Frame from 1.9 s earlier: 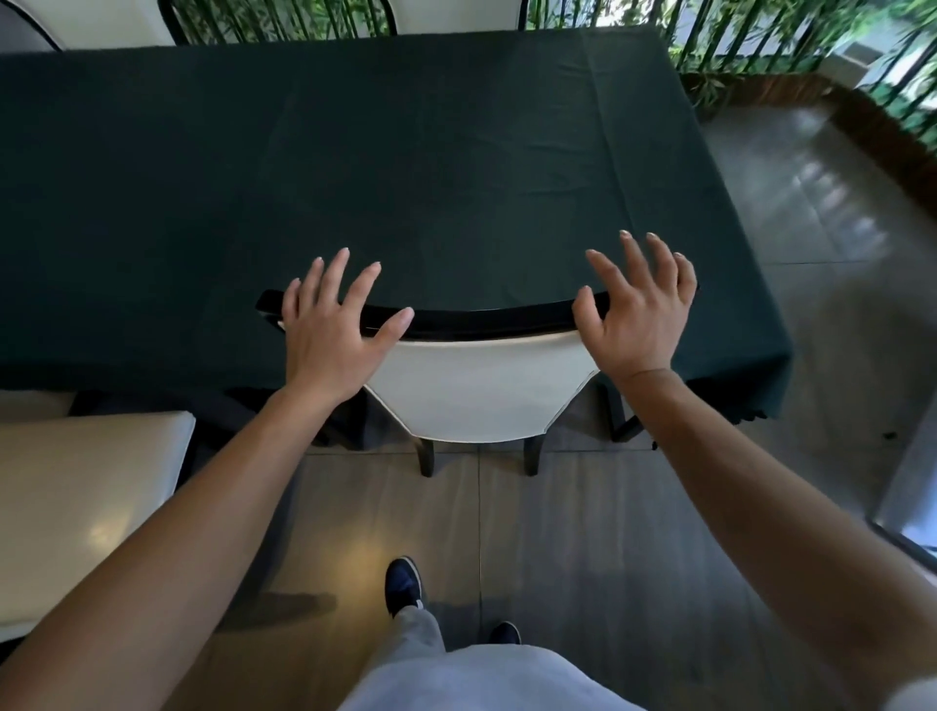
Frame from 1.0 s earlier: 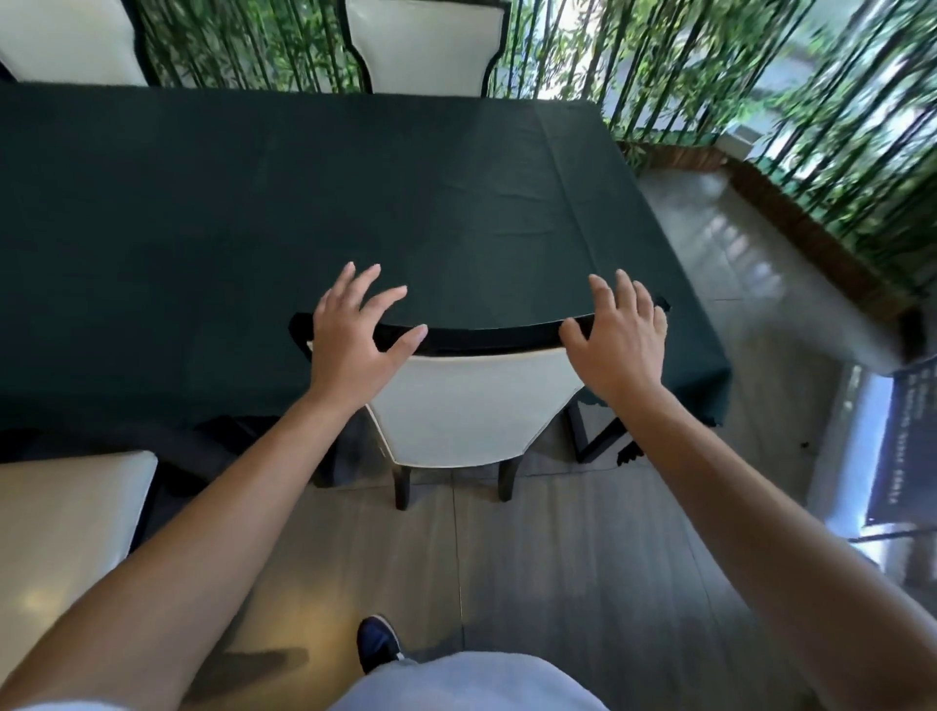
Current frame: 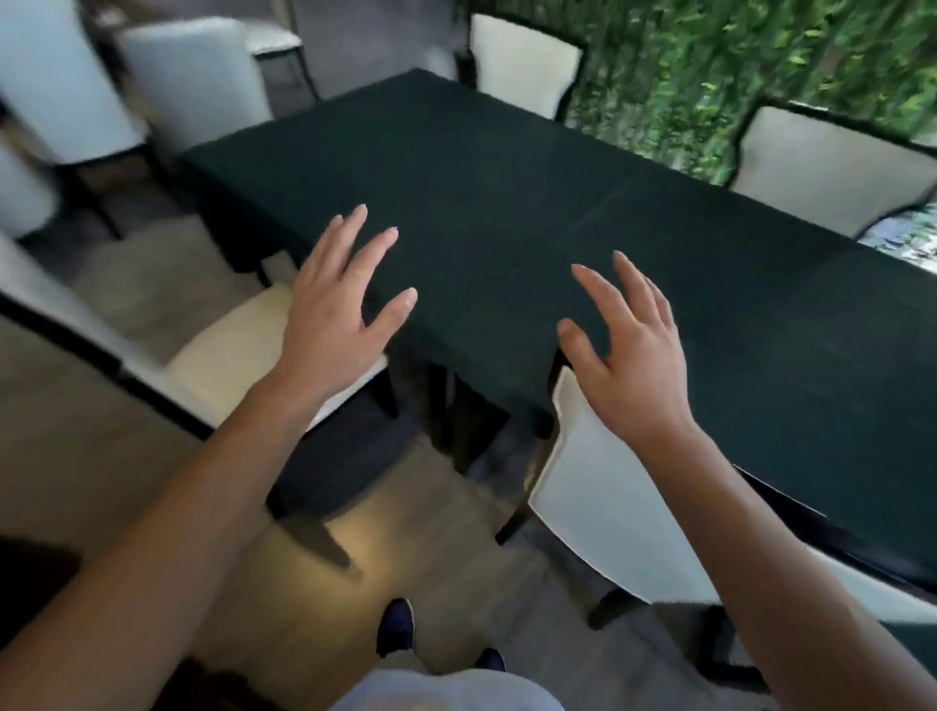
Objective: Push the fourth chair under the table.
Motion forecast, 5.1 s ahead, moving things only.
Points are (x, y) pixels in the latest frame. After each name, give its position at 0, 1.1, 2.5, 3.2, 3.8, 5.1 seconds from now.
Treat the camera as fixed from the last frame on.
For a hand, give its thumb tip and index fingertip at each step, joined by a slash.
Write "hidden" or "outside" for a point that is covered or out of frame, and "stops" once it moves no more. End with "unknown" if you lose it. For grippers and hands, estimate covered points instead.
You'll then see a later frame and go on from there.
left hand: (409, 289)/(392, 232) outside outside outside outside outside
right hand: (568, 322)/(580, 268) outside outside outside outside outside/(52, 257)

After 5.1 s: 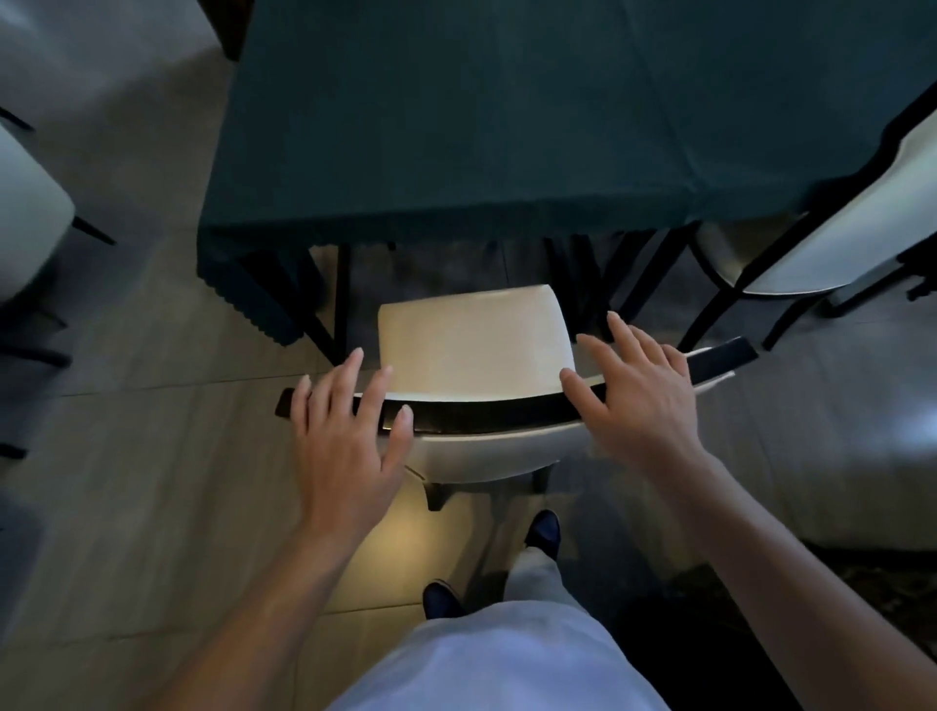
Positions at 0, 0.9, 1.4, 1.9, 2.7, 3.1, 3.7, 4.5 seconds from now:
white chair with black frame: (483, 418) (457, 401) (442, 362) (475, 351) (474, 333) (482, 340) (460, 332) (443, 319)
left hand: (397, 404)/(379, 367) (321, 336)/(330, 314) (273, 259)/(287, 249) (366, 267)/(367, 246) (398, 199)/(392, 181) (429, 216)/(426, 208) (360, 209)/(361, 197) (330, 171)/(336, 156)
right hand: (568, 365)/(581, 332) (501, 337)/(514, 329) (443, 281)/(466, 303) (520, 250)/(542, 232) (544, 198)/(558, 180) (569, 215)/(598, 156) (520, 217)/(526, 186) (485, 183)/(496, 161)

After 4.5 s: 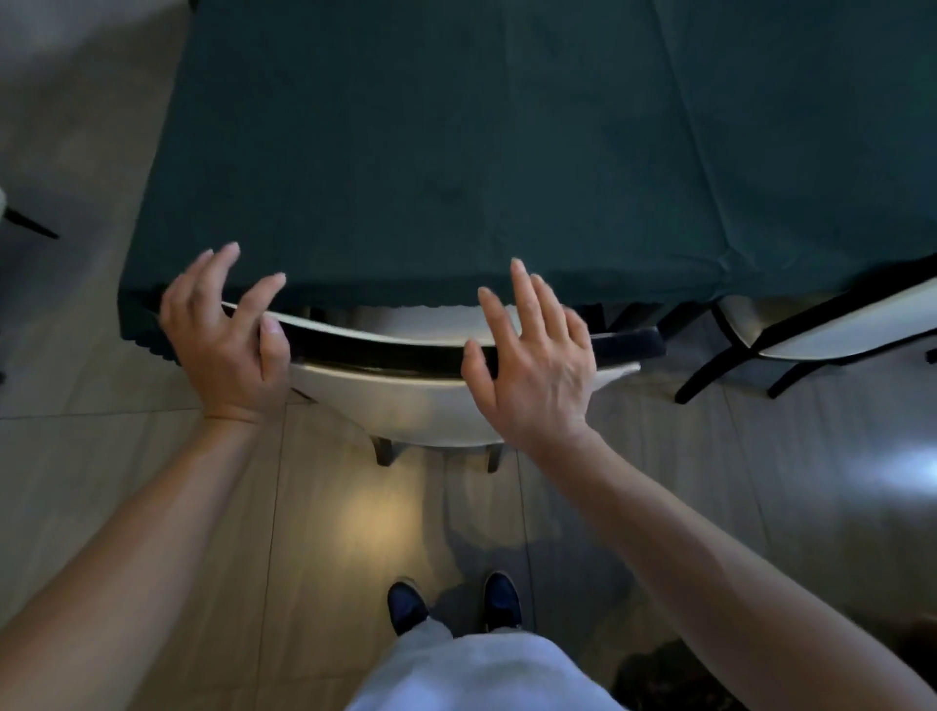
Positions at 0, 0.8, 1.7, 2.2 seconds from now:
white chair with black frame: (425, 384) (458, 339) (461, 287) (463, 251)
left hand: (259, 307)/(273, 273) (363, 282)/(374, 253) (348, 216)/(351, 192) (354, 191)/(346, 174)
right hand: (479, 332)/(497, 290) (577, 270)/(582, 213) (548, 218)/(554, 186) (543, 183)/(536, 179)

